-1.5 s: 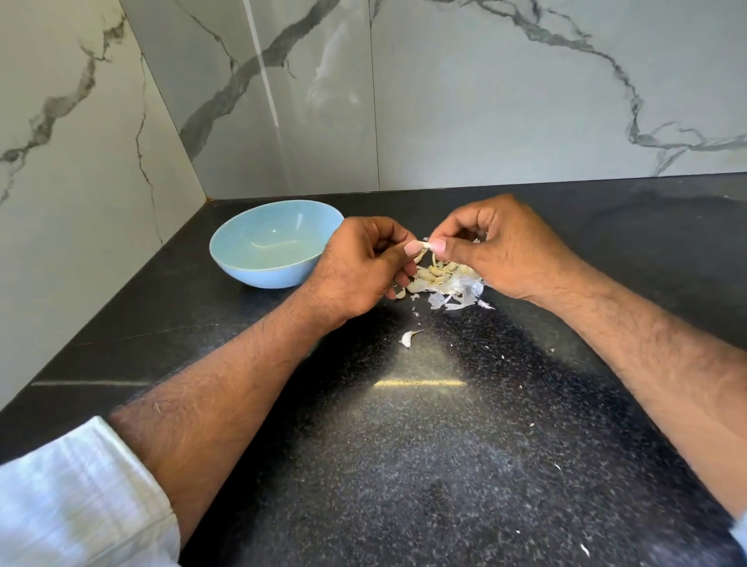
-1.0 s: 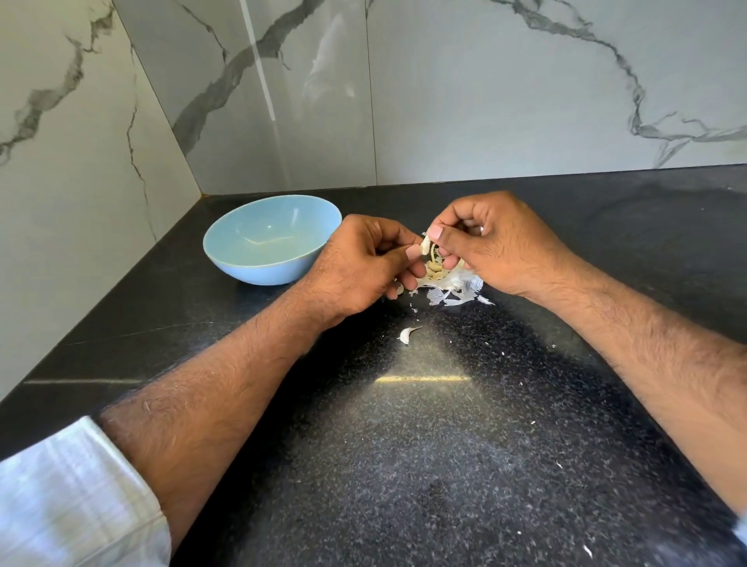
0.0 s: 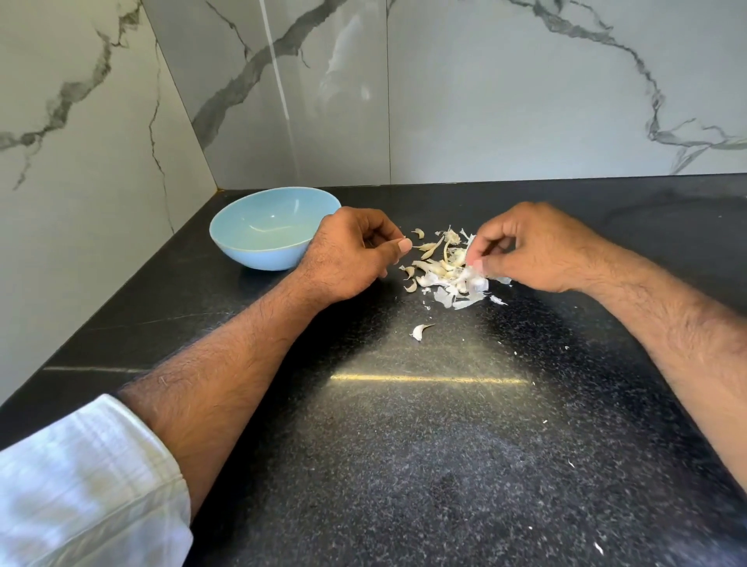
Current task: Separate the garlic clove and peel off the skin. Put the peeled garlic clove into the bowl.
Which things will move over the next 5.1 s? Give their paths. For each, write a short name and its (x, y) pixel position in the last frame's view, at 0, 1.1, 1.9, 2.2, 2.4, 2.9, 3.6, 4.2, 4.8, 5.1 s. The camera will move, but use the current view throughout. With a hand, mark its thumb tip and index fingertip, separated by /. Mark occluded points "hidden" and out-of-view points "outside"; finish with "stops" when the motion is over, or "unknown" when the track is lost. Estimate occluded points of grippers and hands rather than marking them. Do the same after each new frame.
small garlic clove: (411, 286) (423, 290) (407, 280) (404, 283) (394, 270) (401, 303) (412, 261) (414, 292) (415, 274) (414, 302)
left hand: (406, 240)/(398, 247) (389, 269)/(397, 265) (373, 266)/(376, 266) (373, 260)/(373, 262) (375, 258)/(374, 260) (374, 257)/(374, 259) (393, 256)/(388, 258) (384, 254)/(377, 259) stops
right hand: (476, 270)/(468, 264) (421, 290)/(415, 288) (408, 281)/(401, 274) (408, 282)/(407, 287) (396, 273)/(397, 283) (405, 293)/(398, 305) (416, 263)/(421, 259) (417, 294)/(416, 297) (417, 273)/(413, 272) (418, 301)/(409, 304)

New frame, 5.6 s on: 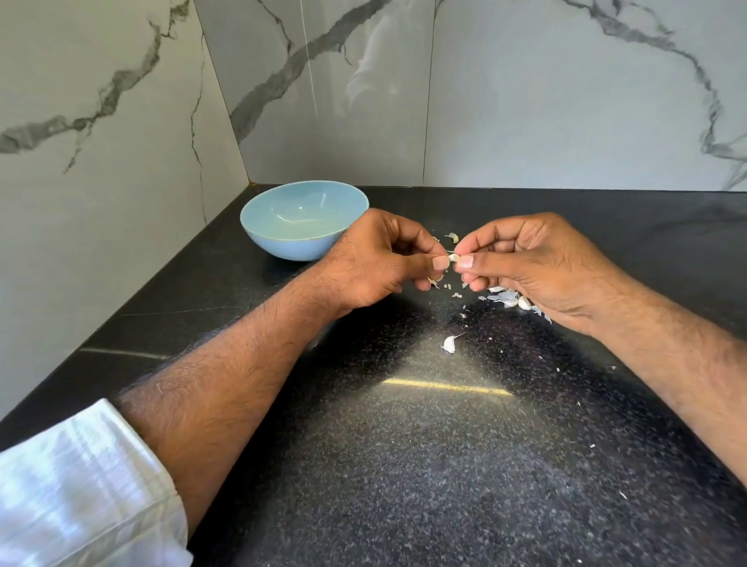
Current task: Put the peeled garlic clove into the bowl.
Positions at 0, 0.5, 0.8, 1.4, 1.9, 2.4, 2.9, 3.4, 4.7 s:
small garlic clove: (453, 257) (451, 265) (452, 265) (461, 243) (458, 245) (459, 249) (462, 250) (464, 242) (460, 239)
left hand: (441, 263)/(435, 266) (440, 266)/(438, 272) (438, 266)/(437, 274) (429, 264)/(425, 269) (451, 251)/(448, 250) (451, 252)/(448, 255) (450, 255)/(452, 257) (457, 253)/(456, 249) (448, 248)/(453, 258)
right hand: (463, 267)/(459, 255) (460, 272)/(458, 265) (464, 275)/(457, 266) (468, 253)/(477, 228) (469, 254)/(477, 235) (469, 249)/(464, 252) (468, 250)/(462, 254) (473, 245)/(465, 256) (465, 250)/(464, 245)

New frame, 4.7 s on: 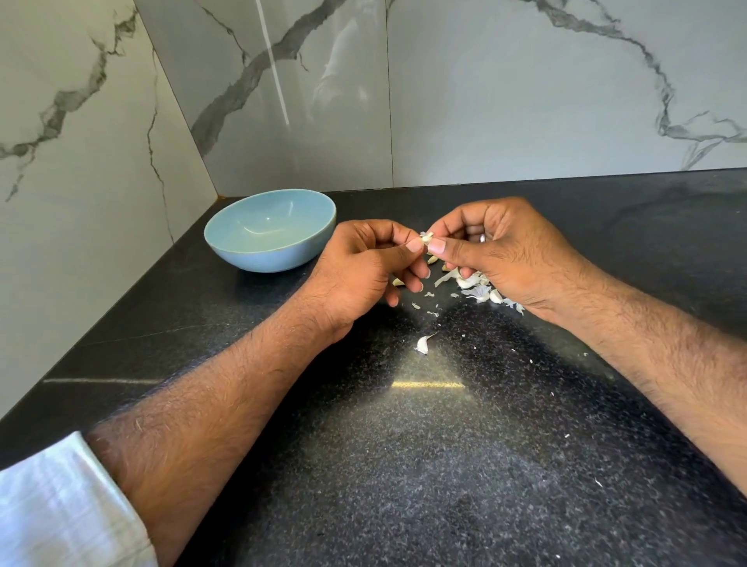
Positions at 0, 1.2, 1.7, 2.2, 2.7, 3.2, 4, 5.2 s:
left hand: (416, 248)/(421, 257) (421, 242)/(421, 249) (424, 247)/(423, 258) (425, 248)/(422, 257) (421, 245)/(420, 254) (426, 252)/(411, 239) (416, 249)/(417, 261) (412, 251)/(418, 260)
right hand: (432, 248)/(431, 244) (433, 239)/(430, 235) (431, 240)/(432, 237) (434, 236)/(433, 242) (444, 247)/(433, 237) (444, 244)/(439, 228) (434, 251)/(447, 218) (443, 255)/(434, 244)

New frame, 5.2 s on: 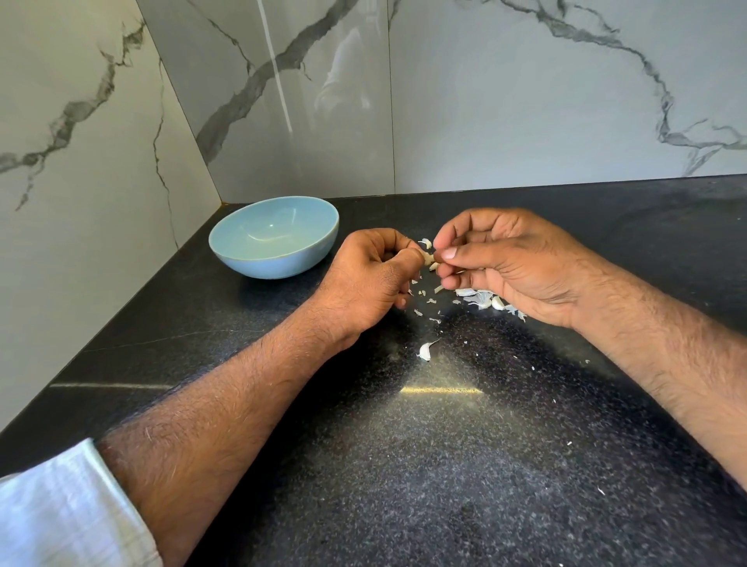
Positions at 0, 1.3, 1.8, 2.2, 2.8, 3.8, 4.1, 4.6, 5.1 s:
small garlic clove: (430, 257) (438, 257) (437, 260) (434, 258) (431, 260) (442, 244) (436, 248) stops
left hand: (414, 258)/(421, 267) (407, 273)/(409, 265) (432, 269)/(429, 261) (423, 263)/(424, 268) (424, 259)/(419, 274) (414, 247)/(420, 267) (428, 251)/(426, 269) (425, 251)/(428, 259) (422, 247)/(427, 258)
right hand: (445, 263)/(437, 251) (448, 266)/(442, 249) (445, 267)/(440, 253) (441, 264)/(439, 255) (439, 264)/(432, 251) (455, 251)/(444, 245) (442, 258)/(440, 250) (447, 244)/(443, 241) (444, 253)/(434, 241)

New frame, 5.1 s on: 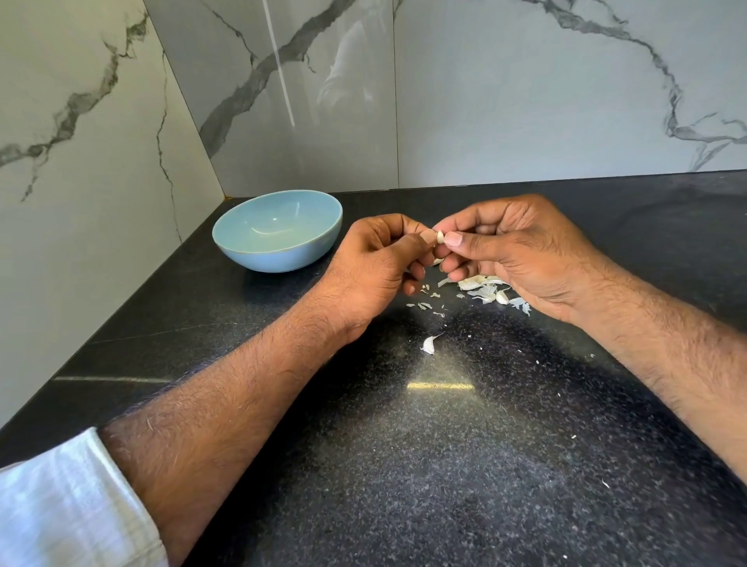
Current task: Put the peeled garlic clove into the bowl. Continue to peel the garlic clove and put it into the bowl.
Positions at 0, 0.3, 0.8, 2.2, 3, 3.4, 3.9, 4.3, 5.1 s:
white garlic clove with thin stem: (428, 345) (428, 345) (428, 345) (428, 345) (413, 288) (415, 288) (397, 312) (396, 313) (415, 241)
left hand: (426, 241)/(431, 251) (426, 239)/(431, 250) (426, 271)/(393, 274) (396, 250)/(398, 248) (380, 253)/(376, 257) (386, 272)/(377, 275) (374, 263)/(362, 272) (372, 263)/(362, 270) (393, 268)/(385, 261)
right hand: (448, 246)/(439, 235) (445, 244)/(442, 237) (453, 241)/(443, 226) (444, 271)/(440, 264) (416, 294)/(407, 282) (415, 293)/(418, 288) (402, 308)/(404, 317) (401, 312)/(403, 316) (422, 254)/(418, 244)

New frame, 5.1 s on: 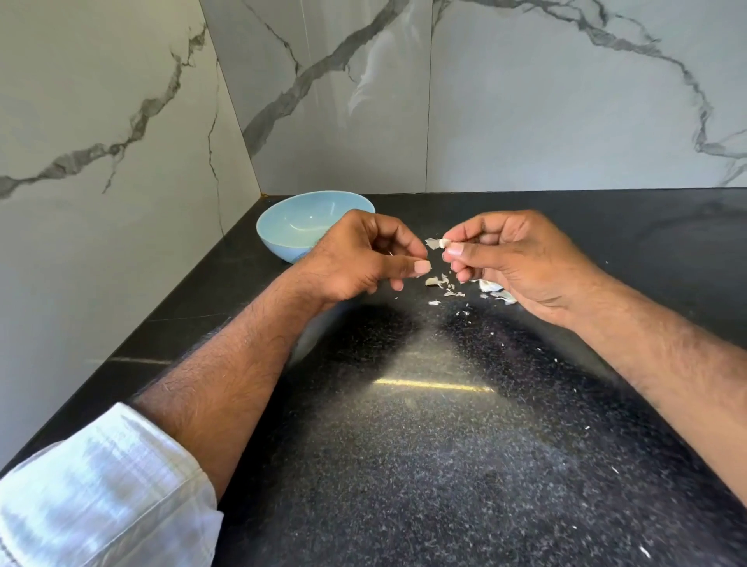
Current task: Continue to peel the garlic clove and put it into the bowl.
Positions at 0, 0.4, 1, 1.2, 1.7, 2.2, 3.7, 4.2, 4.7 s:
white garlic clove with thin stem: (445, 243) (437, 246) (438, 255) (439, 259) (441, 257) (454, 244) (448, 256) (439, 241) (440, 242)
left hand: (423, 267)/(415, 260) (426, 257)/(422, 259) (427, 259)/(423, 271) (429, 261)/(426, 271) (427, 259)/(424, 270) (416, 274)/(396, 270) (447, 262)/(443, 251) (435, 249)/(437, 244) (432, 247)/(438, 235)
right hand: (452, 255)/(447, 246) (447, 251)/(447, 251) (447, 259)/(444, 253) (448, 265)/(444, 264) (451, 259)/(446, 260) (458, 255)/(451, 262) (457, 254)/(451, 263) (465, 246)/(458, 256) (450, 252)/(448, 245)

